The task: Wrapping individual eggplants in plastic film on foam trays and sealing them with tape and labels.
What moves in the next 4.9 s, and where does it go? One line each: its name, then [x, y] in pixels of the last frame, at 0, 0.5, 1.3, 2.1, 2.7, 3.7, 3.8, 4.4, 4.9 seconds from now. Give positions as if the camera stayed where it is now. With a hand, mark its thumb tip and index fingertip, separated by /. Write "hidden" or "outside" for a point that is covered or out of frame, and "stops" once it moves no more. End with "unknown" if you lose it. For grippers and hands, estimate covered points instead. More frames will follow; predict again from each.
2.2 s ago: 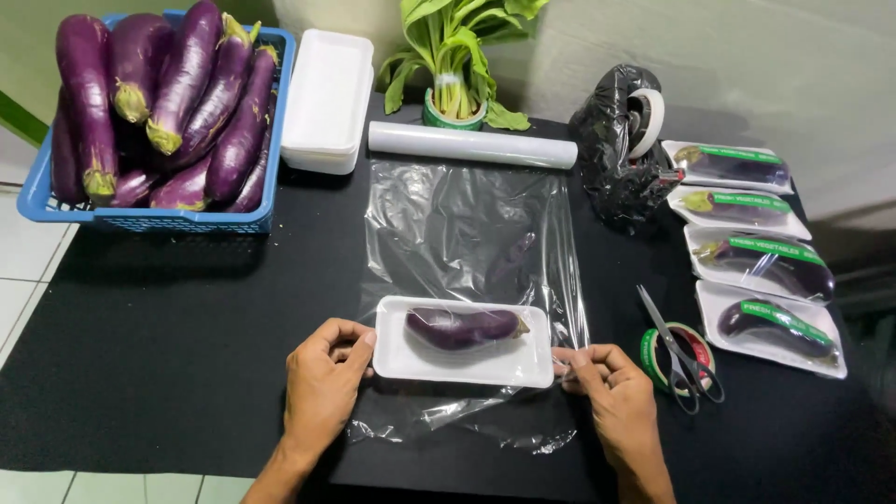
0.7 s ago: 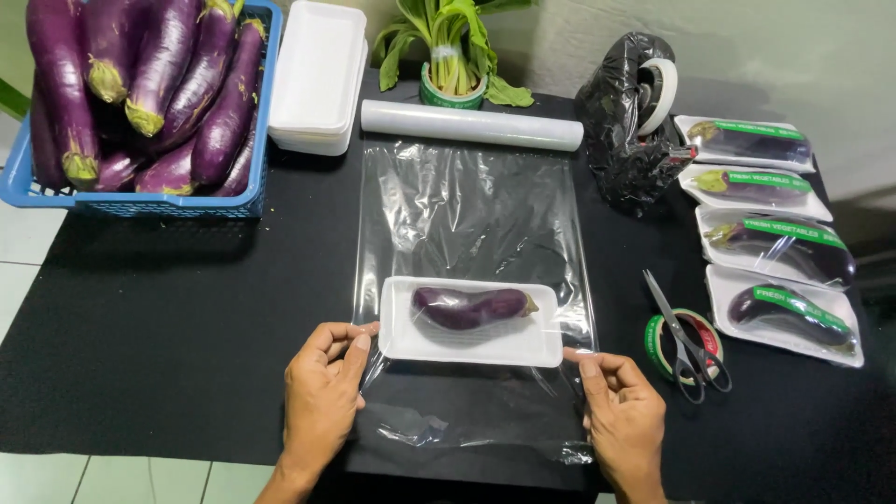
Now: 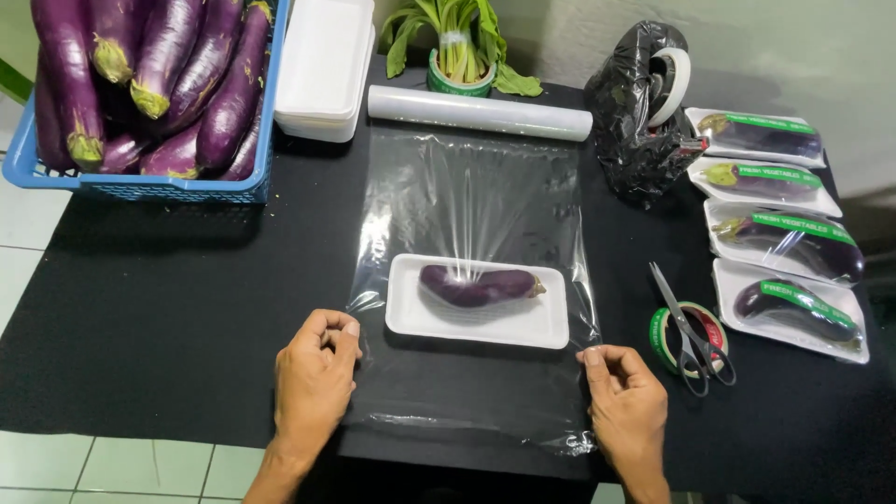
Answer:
white foam tray with eggplant: [477, 301] [477, 301] [477, 301] [481, 305] [485, 282] [488, 258] [492, 244] [500, 225] [496, 283]
clear plastic film sheet: [473, 291] [476, 296] [475, 301] [474, 296] [476, 233] [477, 211] [479, 202] [487, 191] [484, 222]
left hand: [350, 330]/[356, 338] [358, 361]/[344, 332] [365, 361]/[339, 339] [436, 358]/[437, 262] [400, 295]/[429, 243] [400, 266]/[438, 214] [405, 253]/[438, 199] [409, 233]/[441, 162] [406, 263]/[445, 242]
right hand: [588, 353]/[580, 362] [591, 371]/[599, 362] [591, 383]/[604, 372] [530, 366]/[546, 285] [579, 304]/[550, 269] [563, 277]/[546, 269] [569, 268]/[552, 260] [566, 235]/[553, 228] [568, 287]/[554, 270]

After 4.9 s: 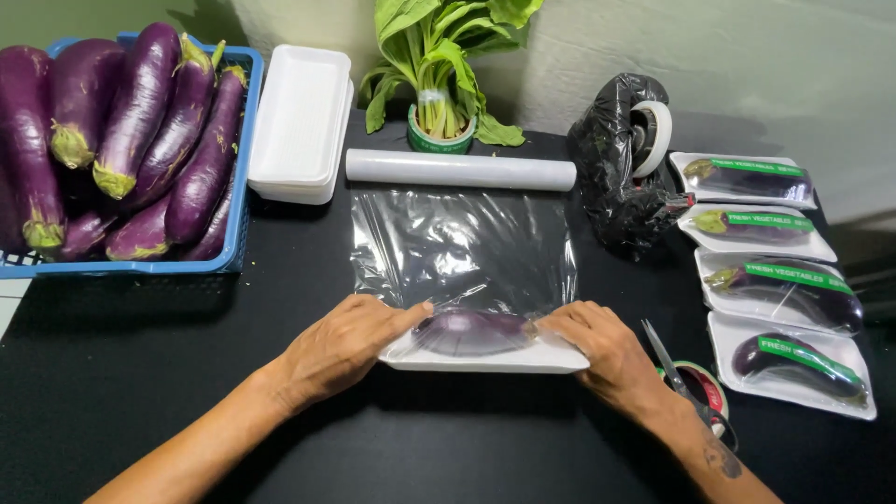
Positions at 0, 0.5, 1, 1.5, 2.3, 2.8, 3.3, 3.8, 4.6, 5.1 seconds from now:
white foam tray with eggplant: [482, 343] [471, 376] stops
black-handled scissors: [683, 388] [683, 388] [678, 392] [677, 383] [643, 313] [624, 307] [618, 301] [615, 301] [576, 289] [576, 293]
clear plastic film sheet: [468, 280] [462, 310] stops
left hand: [386, 329]/[426, 309] [399, 479]/[426, 379] [428, 214]/[439, 170] [408, 172]/[436, 153] [488, 198]/[510, 180] [557, 259]/[565, 251] [538, 259]/[557, 258] [547, 260]/[559, 237] [559, 277]/[556, 227] [489, 237]/[498, 217]
right hand: [557, 344]/[542, 327] [593, 418]/[564, 376] [704, 436]/[711, 389] [702, 433]/[686, 385] [648, 336]/[624, 329] [644, 335]/[623, 319] [639, 328]/[617, 314] [634, 329]/[618, 316] [597, 320]/[583, 307] [599, 319]/[586, 309]

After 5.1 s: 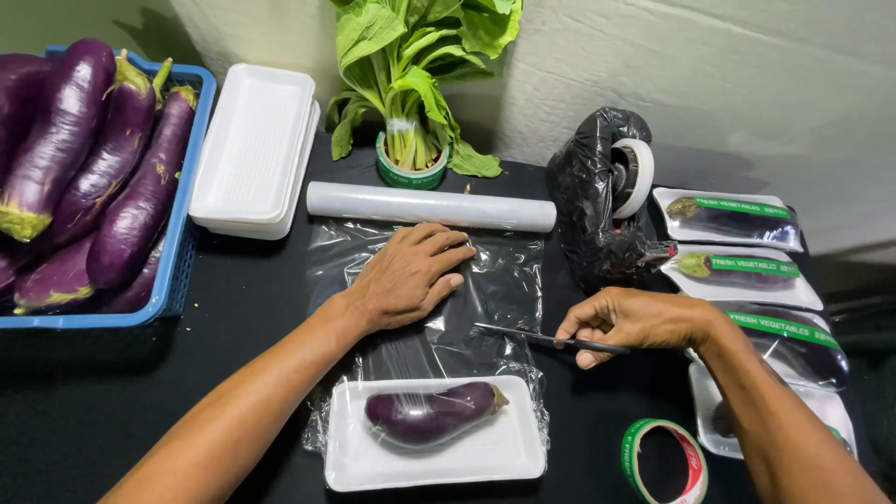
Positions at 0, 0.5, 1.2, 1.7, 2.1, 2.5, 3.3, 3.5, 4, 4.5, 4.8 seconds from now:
black-handled scissors: [553, 340] [540, 336] [532, 341] [533, 344] [539, 344] [518, 339] [496, 340] [478, 341] [446, 342] [399, 341] [370, 340]
clear plastic film sheet: [428, 353] [432, 353] [430, 379] stops
left hand: [461, 276]/[473, 252] [466, 287]/[479, 259] [480, 465]/[469, 477] [432, 317]/[444, 287] [412, 232]/[433, 206] [412, 232]/[431, 209] [415, 230]/[431, 210] [415, 230]/[431, 210] [418, 229]/[433, 210] [422, 230]/[438, 206] [423, 232]/[440, 205]
right hand: [578, 367]/[565, 353] [563, 363]/[548, 348] [556, 366]/[540, 356] [555, 372]/[539, 359] [557, 372]/[542, 356] [536, 366]/[523, 350] [517, 370]/[505, 353] [499, 371]/[488, 354] [462, 375]/[453, 355] [411, 373]/[411, 353] [379, 374]/[383, 353]

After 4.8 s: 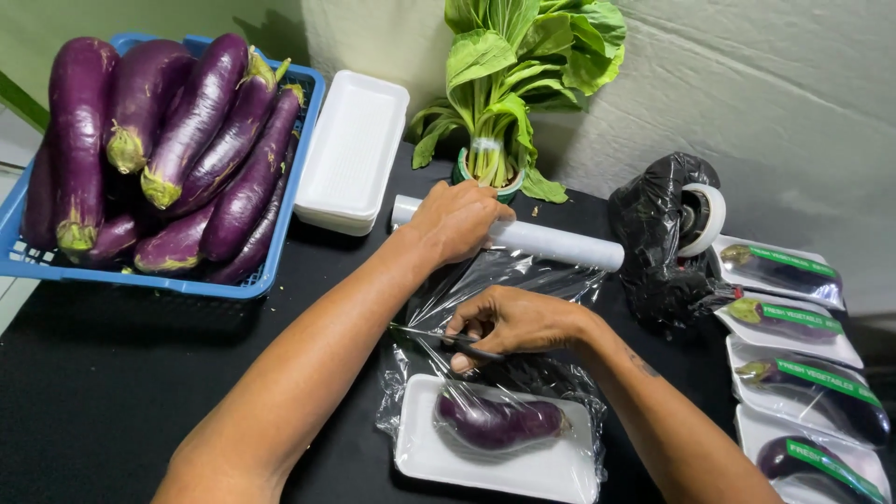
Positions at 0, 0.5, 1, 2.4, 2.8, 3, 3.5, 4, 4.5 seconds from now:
roll of plastic film: [507, 234] [507, 235] [508, 233] [515, 235] [525, 248] [513, 261] [507, 250] [519, 227] [519, 227]
black-handled scissors: [445, 340] [410, 342] [697, 452] hidden hidden hidden hidden hidden hidden
clear plastic film sheet: [496, 385] [496, 385] [496, 385] [496, 385] [496, 385] [496, 385] [496, 385] [496, 385] [509, 401]
left hand: [489, 245]/[507, 223] [485, 242]/[506, 221] [463, 234]/[499, 217] [457, 271]/[468, 233] [436, 214]/[458, 203] [434, 252]/[451, 232] [435, 239]/[445, 224] [438, 256]/[440, 236] [500, 361]/[496, 343]
right hand: [454, 373]/[453, 354] [406, 360]/[423, 341] [703, 503]/[728, 487] [602, 356]/[609, 365] [606, 290]/[603, 270] [577, 287]/[572, 256] [566, 281]/[567, 257] [577, 308]/[572, 297] [573, 385]/[572, 389]

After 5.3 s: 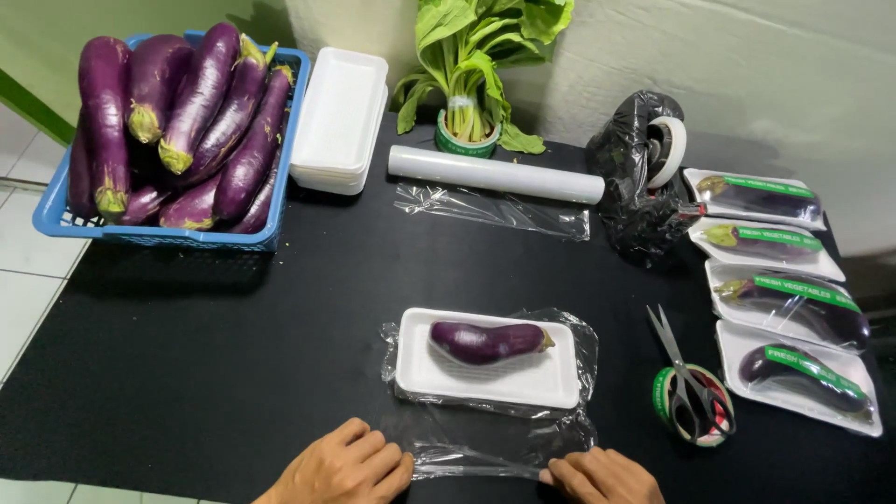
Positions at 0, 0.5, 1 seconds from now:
clear plastic film sheet: [487, 427] [489, 438] [511, 430]
left hand: [396, 452]/[393, 466] [392, 471]/[390, 477] [471, 394]/[482, 392]
right hand: [540, 466]/[552, 466] [601, 363]/[595, 356] [550, 300]/[555, 313]

